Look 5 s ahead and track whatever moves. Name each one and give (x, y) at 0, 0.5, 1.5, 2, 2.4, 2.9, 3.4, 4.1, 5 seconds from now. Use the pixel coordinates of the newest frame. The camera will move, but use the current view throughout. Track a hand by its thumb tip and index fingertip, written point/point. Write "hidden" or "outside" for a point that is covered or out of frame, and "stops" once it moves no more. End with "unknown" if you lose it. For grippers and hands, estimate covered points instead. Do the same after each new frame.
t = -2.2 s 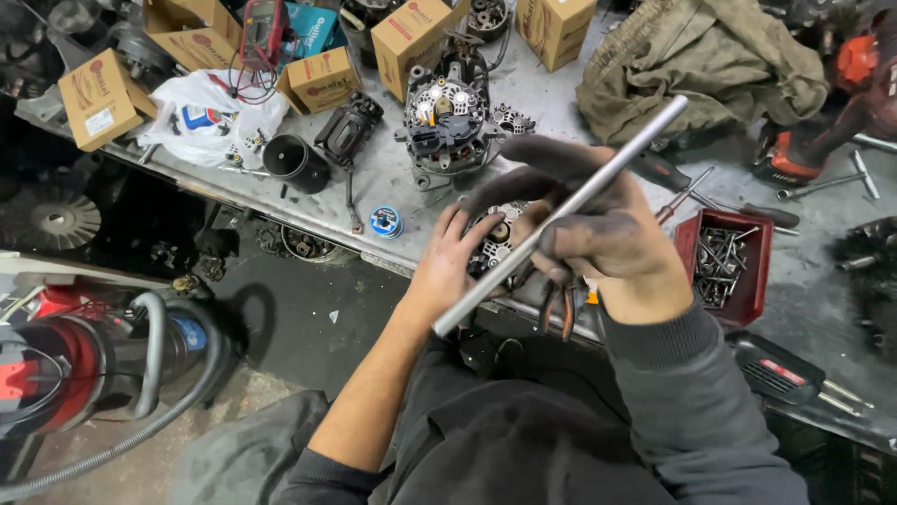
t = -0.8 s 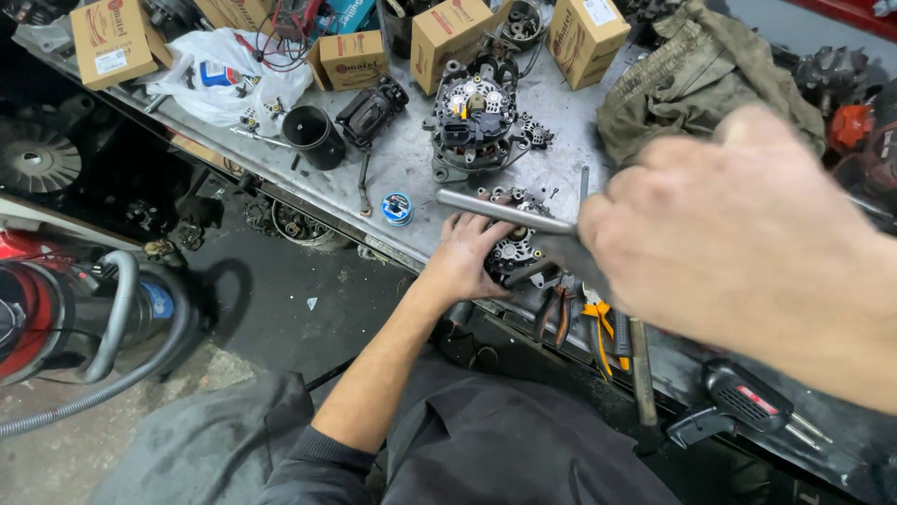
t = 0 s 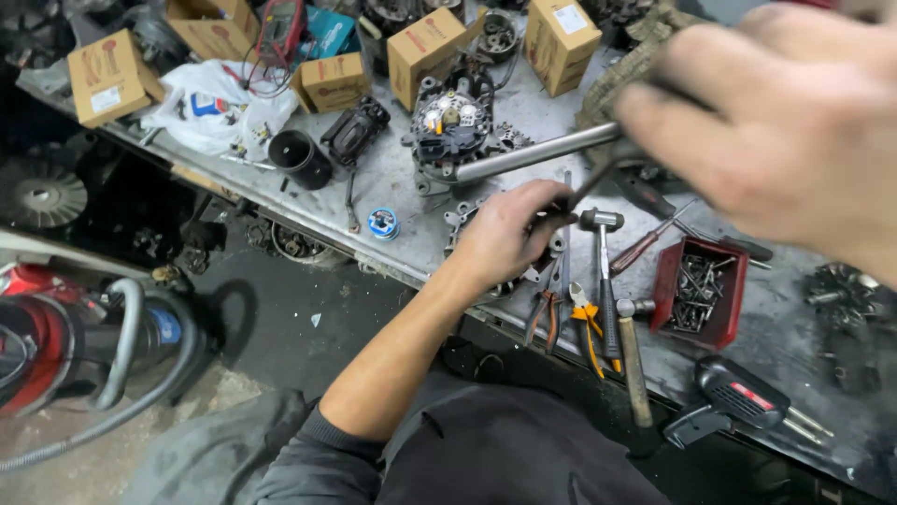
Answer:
steel T-handle wrench: (611, 137) (600, 169) (629, 183) (609, 204) (649, 250) (633, 256) (668, 215) (631, 257) (604, 205)
left hand: (561, 227)/(569, 199) (558, 225)/(556, 204) (562, 260)/(570, 229) (544, 272)/(539, 245) (533, 300)/(537, 242) (516, 314)/(527, 252) (522, 314)/(529, 247) (487, 320)/(533, 222) (519, 318)/(496, 214)
right hand: (661, 138)/(633, 91) (671, 149)/(630, 133) (577, 233)/(594, 216) (561, 255)/(572, 233) (695, 217)/(607, 247) (618, 295)/(599, 280) (615, 226)/(632, 199) (620, 275)/(617, 235) (634, 182)/(639, 183)

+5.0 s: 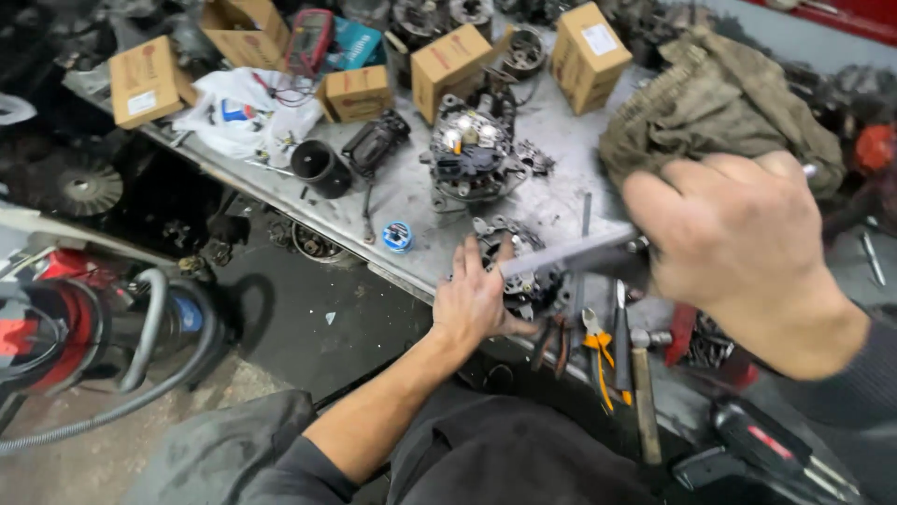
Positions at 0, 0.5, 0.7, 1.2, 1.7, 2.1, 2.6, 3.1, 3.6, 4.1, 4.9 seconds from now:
steel T-handle wrench: (619, 238) outside outside outside outside (689, 265) (625, 267) (577, 250) (585, 139) (622, 102) (575, 165)
alternator with exposed silver rectifier plate: (516, 272) (512, 279) (512, 279) (512, 279) (521, 282) (499, 261) (497, 260) (496, 258) (501, 261) (507, 254) (493, 274)
left hand: (531, 339)/(512, 233) (620, 372)/(604, 316) (882, 430)/(845, 399) outside (481, 317)/(506, 235) (489, 315)/(479, 230) (496, 313)/(470, 234) (504, 315)/(459, 239) (485, 308)/(497, 220) (525, 304)/(480, 235) (499, 302)/(497, 237)
right hand: (652, 217)/(657, 218) outside outside unknown

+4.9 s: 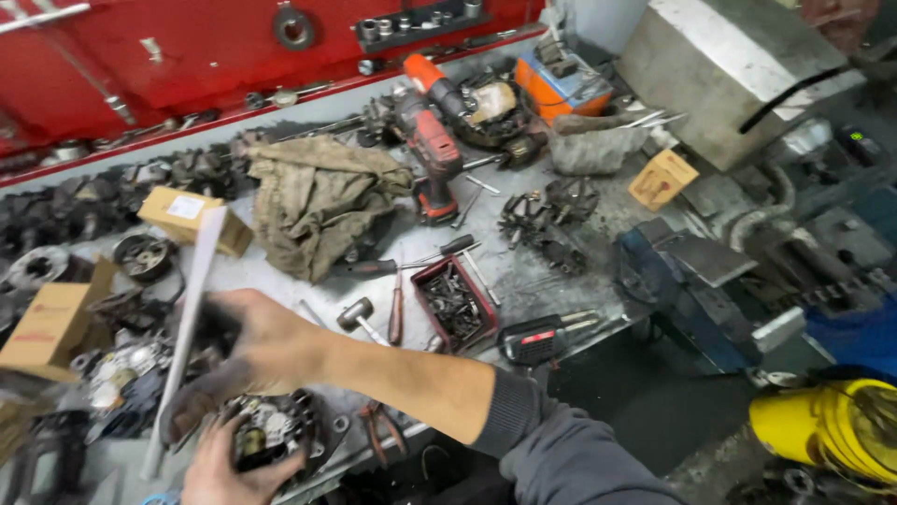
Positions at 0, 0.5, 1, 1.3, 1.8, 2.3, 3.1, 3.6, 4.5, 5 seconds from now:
steel T-handle wrench: (186, 337) (207, 357) (212, 339) (206, 357) (236, 241) (247, 340) (182, 395) (211, 425) (210, 396) (214, 341)
alternator with exposed silver rectifier plate: (273, 435) (243, 451) (239, 450) (232, 446) (235, 444) (234, 443) (210, 453) (219, 464) (200, 474) (215, 462)
left hand: (301, 448)/(242, 408) (299, 486)/(225, 408) (309, 467)/(226, 407) (314, 462)/(230, 409) (323, 445)/(230, 411) (322, 450)/(246, 402) (323, 422)/(232, 409) (309, 460)/(241, 410) outside/(208, 394) (293, 490)/(208, 418)
right hand: (200, 401)/(180, 342) (196, 418)/(161, 390) (147, 347)/(142, 333) (138, 374)/(182, 350) (194, 203)/(188, 219) (233, 306)/(247, 352) (238, 383)/(233, 370) (192, 398)/(231, 441) (270, 451)/(192, 432) (172, 405)/(196, 340)

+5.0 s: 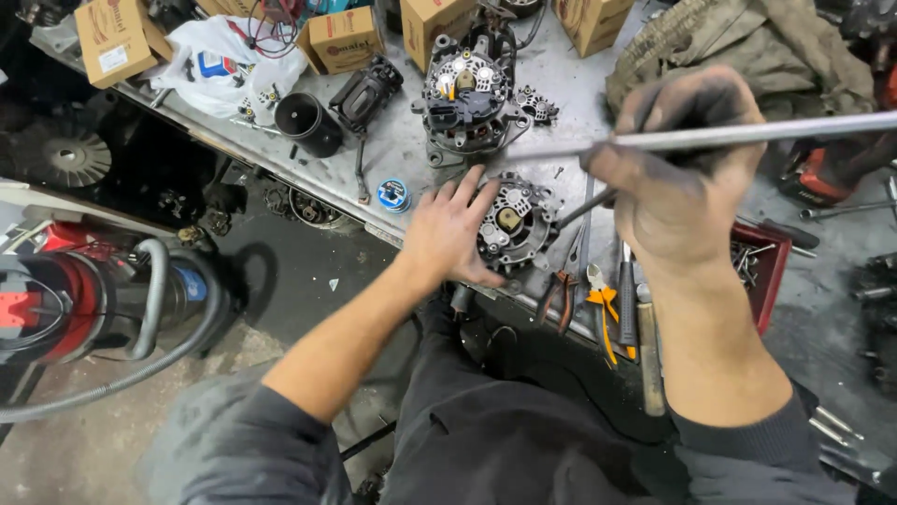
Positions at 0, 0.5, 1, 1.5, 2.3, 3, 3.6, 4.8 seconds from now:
steel T-handle wrench: (687, 139) (692, 74) (646, 154) (562, 209) (643, 154) (615, 130) (563, 43) (445, 97)
left hand: (492, 287)/(495, 181) (513, 283)/(487, 176) (505, 287)/(492, 178) (505, 288)/(495, 170) (481, 283)/(509, 168) (443, 285)/(518, 188) (539, 294)/(486, 203) (510, 300)/(473, 250)
right hand: (592, 162)/(662, 122) (624, 74)/(650, 55) (604, 158)/(591, 136) (549, 176)/(548, 135) (595, 181)/(659, 132) (578, 170)/(648, 119) (537, 86)/(605, 56) (395, 142)/(446, 45)

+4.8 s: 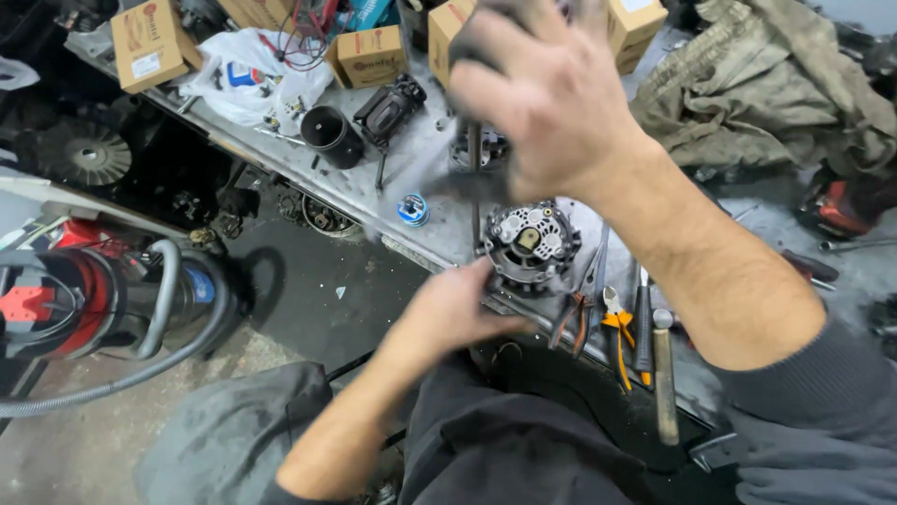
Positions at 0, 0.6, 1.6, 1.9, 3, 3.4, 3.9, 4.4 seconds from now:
steel T-handle wrench: (475, 133) (553, 336) (719, 113) (730, 177) (652, 260) (544, 256) (592, 294) (725, 213)
alternator with exposed silver rectifier plate: (530, 245) hidden (525, 244) (520, 242) (525, 253) stops
left hand: (522, 325)/(487, 273) (507, 240)/(521, 225) (518, 312)/(505, 217) (482, 317)/(502, 217) (493, 304)/(534, 215) (481, 304)/(530, 224) (493, 318)/(527, 228) (515, 320)/(512, 224)
right hand: (425, 173)/(479, 87) (468, 357)/(521, 313) (701, 107)/(685, 121) (835, 96)/(761, 133) (559, 243)/(606, 231) (543, 247)/(563, 222) (578, 247)/(600, 234) (654, 233)/(677, 194)

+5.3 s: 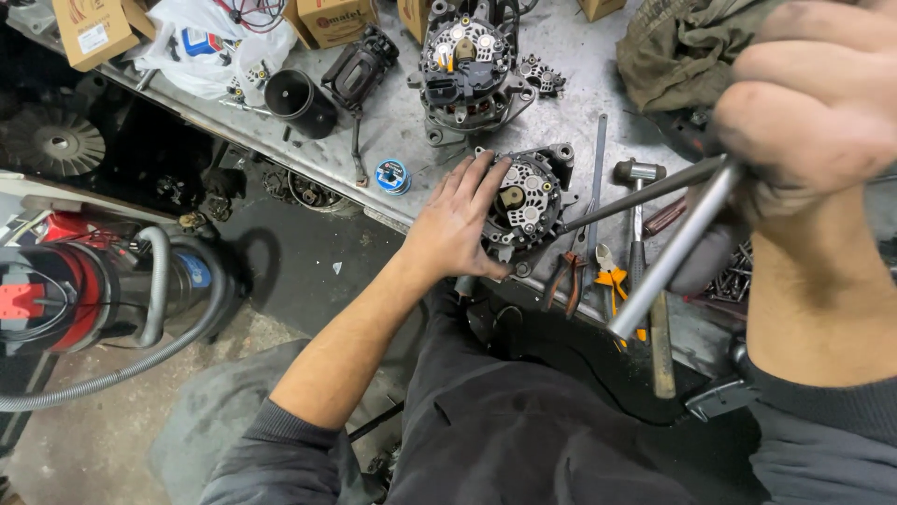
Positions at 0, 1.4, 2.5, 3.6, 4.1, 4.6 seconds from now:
steel T-handle wrench: (726, 168) (631, 66) (584, 154) (748, 133) (808, 143) (875, 168)
left hand: (501, 274)/(501, 159) (511, 258)/(511, 135) (505, 264)/(510, 146) (468, 169)/(548, 72) unknown
right hand: (708, 189)/(735, 123) (619, 65)/(685, 63) (540, 161)/(631, 122) (613, 226)/(636, 224) (646, 203)/(677, 188) (673, 201)/(695, 192)

